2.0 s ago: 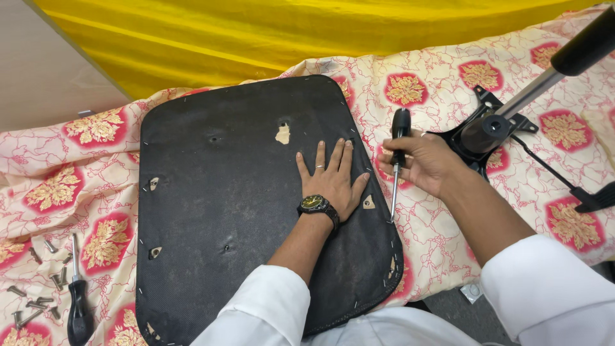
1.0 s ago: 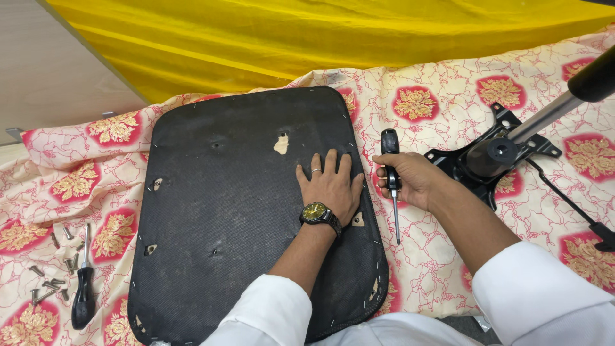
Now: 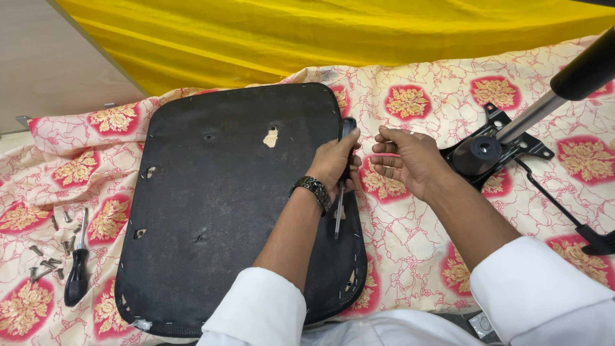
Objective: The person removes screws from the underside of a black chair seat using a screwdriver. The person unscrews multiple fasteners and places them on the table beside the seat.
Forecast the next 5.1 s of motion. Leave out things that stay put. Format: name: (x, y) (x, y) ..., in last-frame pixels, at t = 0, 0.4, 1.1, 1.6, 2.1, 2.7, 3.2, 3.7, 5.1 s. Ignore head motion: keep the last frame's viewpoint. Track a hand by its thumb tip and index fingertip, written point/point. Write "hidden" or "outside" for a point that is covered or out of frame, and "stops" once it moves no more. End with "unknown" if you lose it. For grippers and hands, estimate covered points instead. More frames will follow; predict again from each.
black-handled Phillips screwdriver: (343, 175) (402, 190) (391, 187) (396, 185) (313, 191) (337, 205) (321, 205) stops
left hand: (358, 131)/(363, 150) (378, 146)/(372, 153) (374, 153)/(371, 163) (363, 158)/(368, 166) (329, 161)/(327, 171) (206, 192)/(206, 189) (115, 222)/(111, 220) (117, 218)/(105, 211) (78, 187)/(68, 181)
right hand: (384, 128)/(378, 138) (396, 144)/(389, 155) (388, 145)/(380, 156) (375, 149)/(371, 158) (355, 152)/(346, 158) (310, 188)/(321, 190) (301, 196)/(321, 194) (305, 194)/(326, 189) (305, 193)/(326, 190)

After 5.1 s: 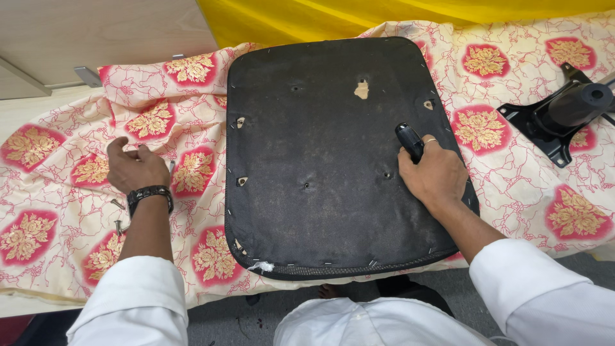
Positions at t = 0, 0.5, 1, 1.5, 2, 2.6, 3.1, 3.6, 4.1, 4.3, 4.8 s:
black-handled Phillips screwdriver: (422, 161) (423, 162) (423, 160) (417, 163) (412, 163) (407, 160) (376, 170) (338, 129) (336, 159) stops
metal screw: hidden (228, 138) (262, 150) (299, 136) (321, 142) (274, 171) (249, 176) (264, 173) (233, 173) (248, 183) (248, 181)
left hand: (143, 150)/(131, 143) (235, 135)/(232, 131) (270, 149)/(261, 147) (307, 139)/(287, 128) (328, 145)/(305, 132) (281, 171)/(271, 163) (255, 176)/(250, 164) (268, 176)/(263, 165) (237, 173)/(231, 163) (248, 184)/(245, 175) (246, 186)/(242, 174)
right hand: (404, 151)/(422, 150) (405, 150)/(421, 149) (405, 149)/(421, 148) (400, 154)/(414, 151) (395, 159)/(407, 152) (385, 158)/(397, 152) (359, 141)/(362, 150) (330, 121)/(356, 102) (336, 144)/(344, 144) stops

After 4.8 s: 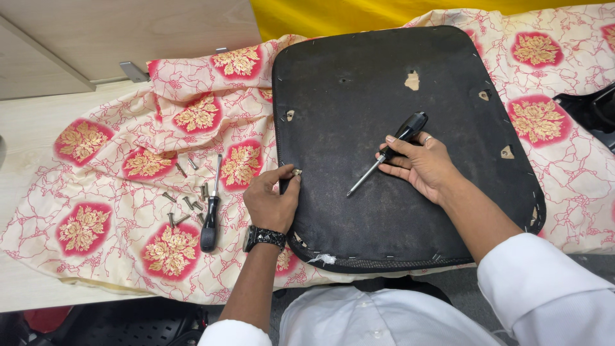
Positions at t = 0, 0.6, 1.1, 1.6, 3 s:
metal screw: (296, 173) (282, 167) (284, 165) (276, 151) (291, 112)
left hand: (294, 178)/(290, 166) (282, 164)/(278, 162) (284, 162)/(277, 159) (280, 151)/(275, 144) (292, 114)/(288, 105)

